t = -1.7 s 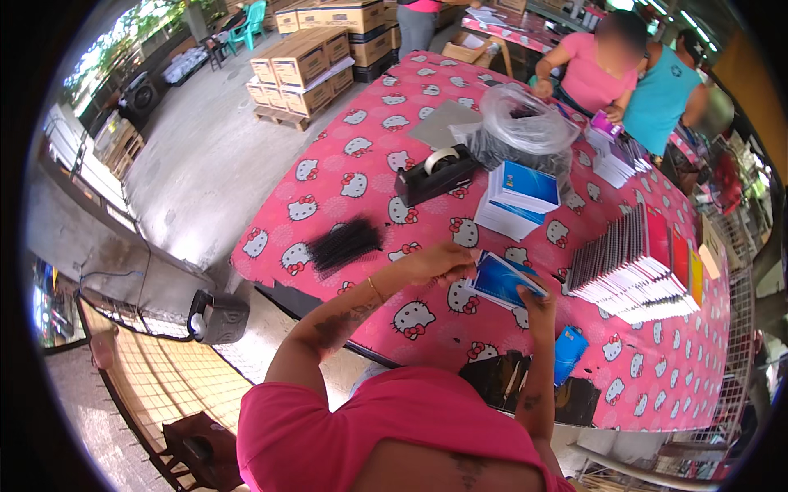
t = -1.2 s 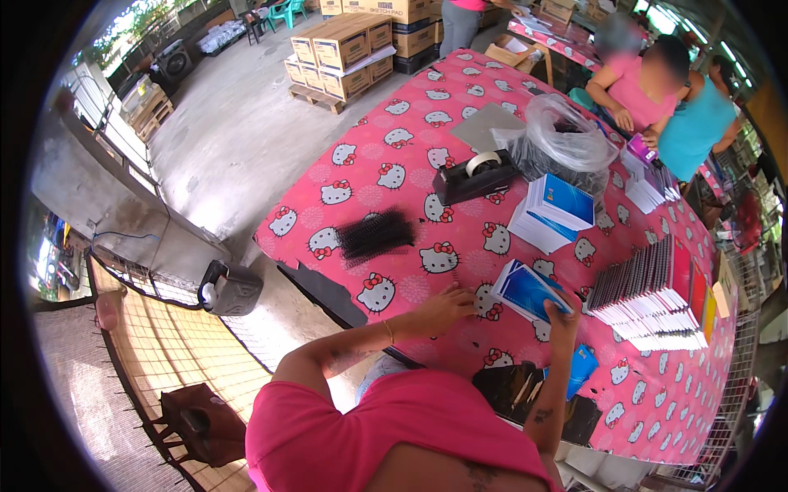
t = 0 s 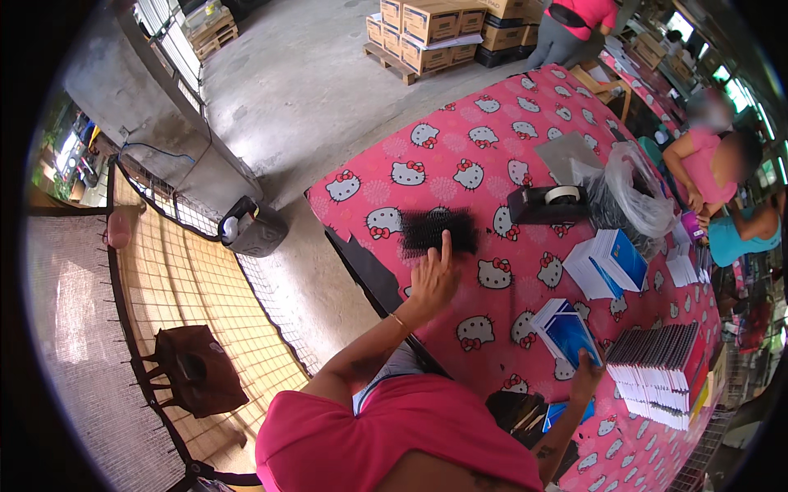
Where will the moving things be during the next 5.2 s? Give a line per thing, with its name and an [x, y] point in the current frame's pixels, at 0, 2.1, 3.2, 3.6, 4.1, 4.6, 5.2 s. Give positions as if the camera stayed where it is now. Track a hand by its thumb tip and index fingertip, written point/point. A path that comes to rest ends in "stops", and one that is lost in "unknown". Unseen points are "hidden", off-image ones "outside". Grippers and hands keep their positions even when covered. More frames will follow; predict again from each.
black spiral binding coil: hidden [515, 272] hidden hidden [562, 293] stops
left hand: [457, 271]/[445, 231] [521, 281]/[518, 270] [497, 337]/[515, 337] [503, 307]/[510, 294] [557, 297]/[565, 289] stops
right hand: [583, 350]/[588, 342] [573, 344]/[577, 334] [571, 344]/[576, 334] [574, 342]/[578, 331] [570, 341]/[575, 330] stops

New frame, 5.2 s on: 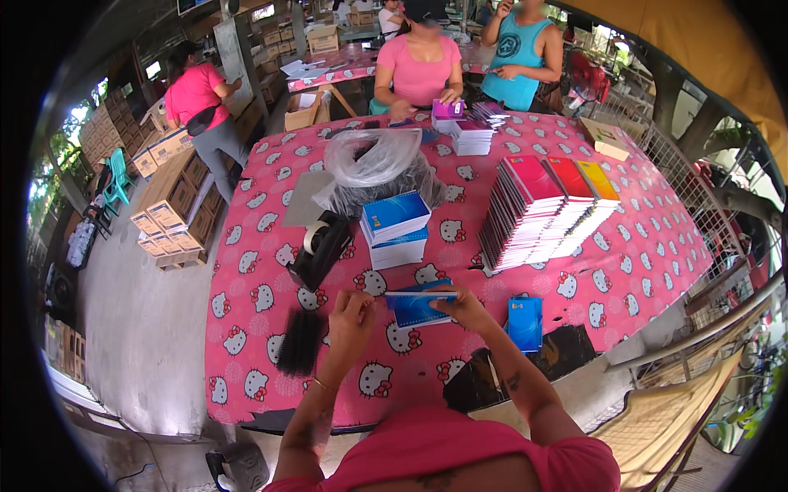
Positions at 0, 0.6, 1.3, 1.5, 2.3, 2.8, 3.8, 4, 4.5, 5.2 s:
black spiral binding coil: [373, 296] [393, 296] [396, 296] [403, 292] [413, 290] [416, 296] [425, 299] [420, 300] [414, 296] [423, 287]
left hand: [376, 305]/[373, 295] [394, 303]/[391, 291] [399, 301]/[391, 292] [417, 312]/[394, 281] [412, 295]/[406, 293] [415, 299]/[408, 297] [423, 302]/[416, 298] [416, 303]/[408, 300] [407, 302]/[405, 291] [432, 325]/[417, 289]
right hand: [432, 305]/[425, 295] [431, 308]/[426, 297] [429, 308]/[423, 296] [430, 306]/[425, 294] [448, 286]/[448, 255] unknown

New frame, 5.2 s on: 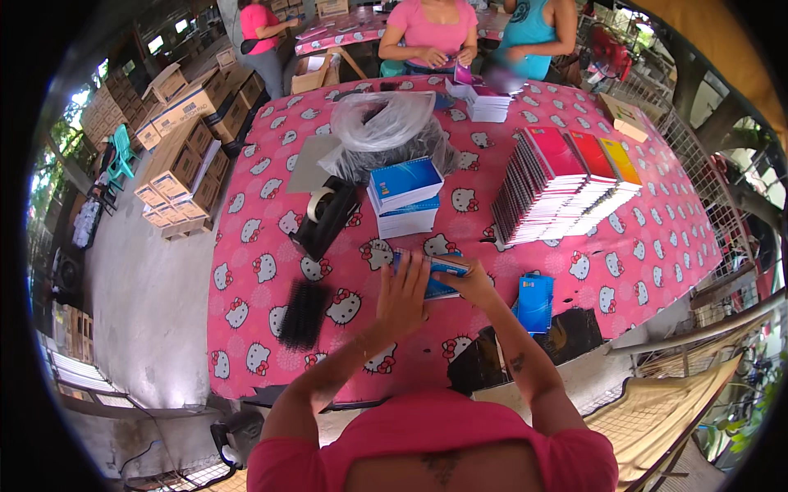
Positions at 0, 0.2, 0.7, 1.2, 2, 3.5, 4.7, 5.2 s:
small blue notebook: [436, 269] [437, 266] [443, 265] [446, 265] [442, 271] [535, 304] stops
black spiral binding coil: [431, 260] [437, 260] [446, 262] [449, 265] [445, 273] hidden hidden hidden
left hand: [439, 300]/[424, 261] [444, 287]/[429, 246] [455, 290]/[441, 245] [449, 272]/[448, 249] [447, 280]/[442, 268] [409, 279]/[418, 262] unknown
right hand: [436, 278]/[431, 261] [437, 279]/[432, 261] [437, 283]/[428, 268] [434, 281]/[432, 265] [457, 276]/[459, 272] [439, 276]/[443, 251] [438, 281]/[436, 270] [441, 280]/[440, 267]

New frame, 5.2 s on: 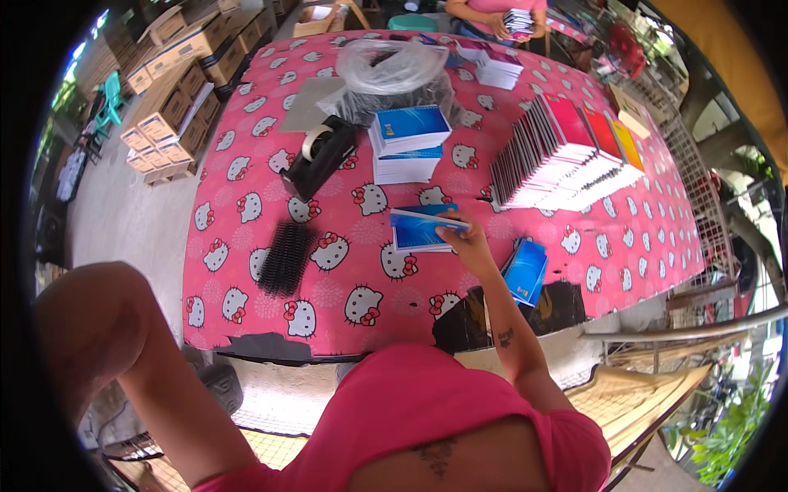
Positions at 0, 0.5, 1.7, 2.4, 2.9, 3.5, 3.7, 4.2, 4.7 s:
black spiral binding coil: hidden hidden [289, 252] [376, 211] [385, 206] [399, 209] [408, 203] [420, 213] [433, 216]

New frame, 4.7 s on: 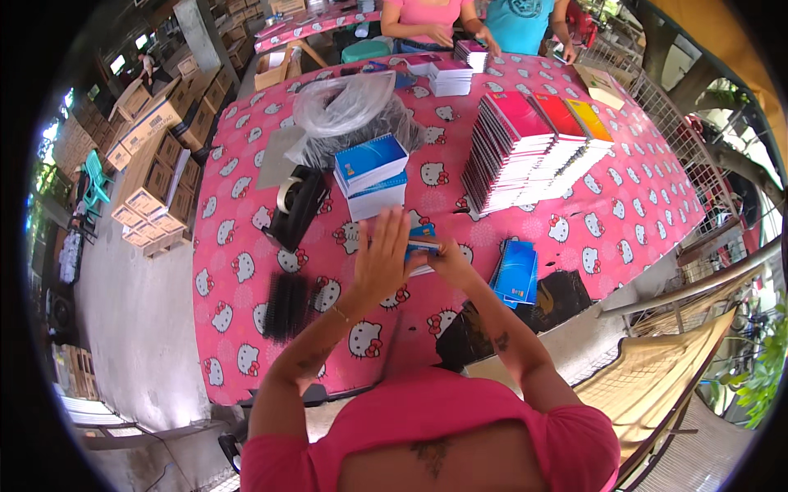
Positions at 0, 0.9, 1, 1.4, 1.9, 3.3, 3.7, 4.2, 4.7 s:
small blue notebook: [414, 246] [418, 246] [419, 244] [418, 247] [474, 223] [520, 271] stops
black spiral binding coil: [412, 242] [421, 242] [421, 241] [425, 247] [483, 234] hidden hidden hidden hidden
black spiral binding coil: hidden hidden hidden hidden hidden [349, 263] [357, 248] [358, 247] [363, 241]
left hand: [422, 267]/[400, 225] [427, 245]/[424, 235] [426, 245]/[423, 235] [428, 256]/[426, 242] [453, 238]/[449, 224] [358, 275]/[357, 256] [359, 251]/[358, 242] [354, 243]/[357, 244] [363, 241]/[360, 237]
right hand: [415, 257]/[406, 243] [419, 254]/[415, 244] [424, 250]/[421, 239] [443, 251]/[439, 246] [467, 247]/[475, 230] [417, 254]/[410, 238] stops

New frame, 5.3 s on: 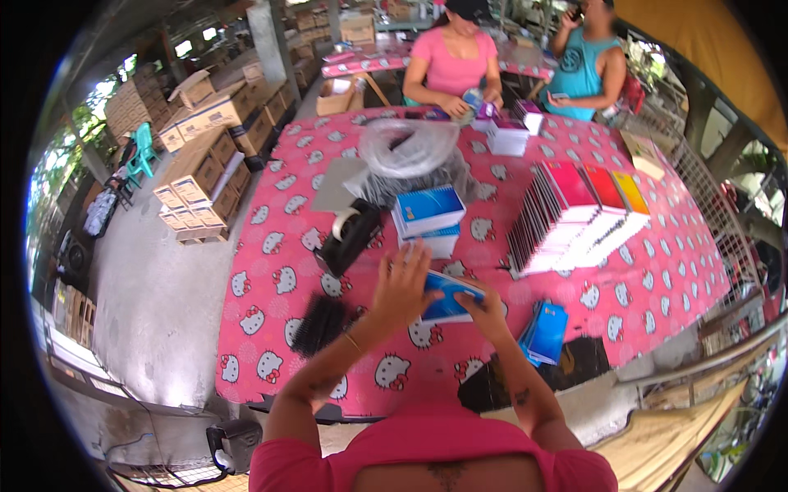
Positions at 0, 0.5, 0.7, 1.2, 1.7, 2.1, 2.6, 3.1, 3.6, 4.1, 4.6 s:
small blue notebook: [451, 293] [450, 296] [457, 296] [450, 288] [441, 288] [454, 288] [460, 299] [519, 302] [546, 326] stops
black spiral binding coil: [433, 273] [438, 275] [440, 276] [445, 277] [442, 278] [456, 280] [461, 289] hidden hidden hidden hidden
left hand: [440, 294]/[427, 253] [450, 293]/[431, 247] [460, 314]/[445, 265] [467, 324]/[453, 281] [465, 327]/[460, 287] [461, 293]/[459, 271] [459, 294]/[457, 283] [504, 295]/[506, 281] [440, 309]/[452, 293] [359, 325]/[352, 321] [348, 334]/[350, 321]
right hand: [457, 296]/[455, 281] [451, 295]/[449, 279] [454, 298]/[451, 281] [458, 295]/[454, 277] [449, 297]/[444, 283] [446, 298]/[444, 284] [472, 295]/[471, 290] [506, 295]/[519, 273] [524, 340]/[542, 308] [460, 300]/[462, 287] [460, 296]/[455, 281]

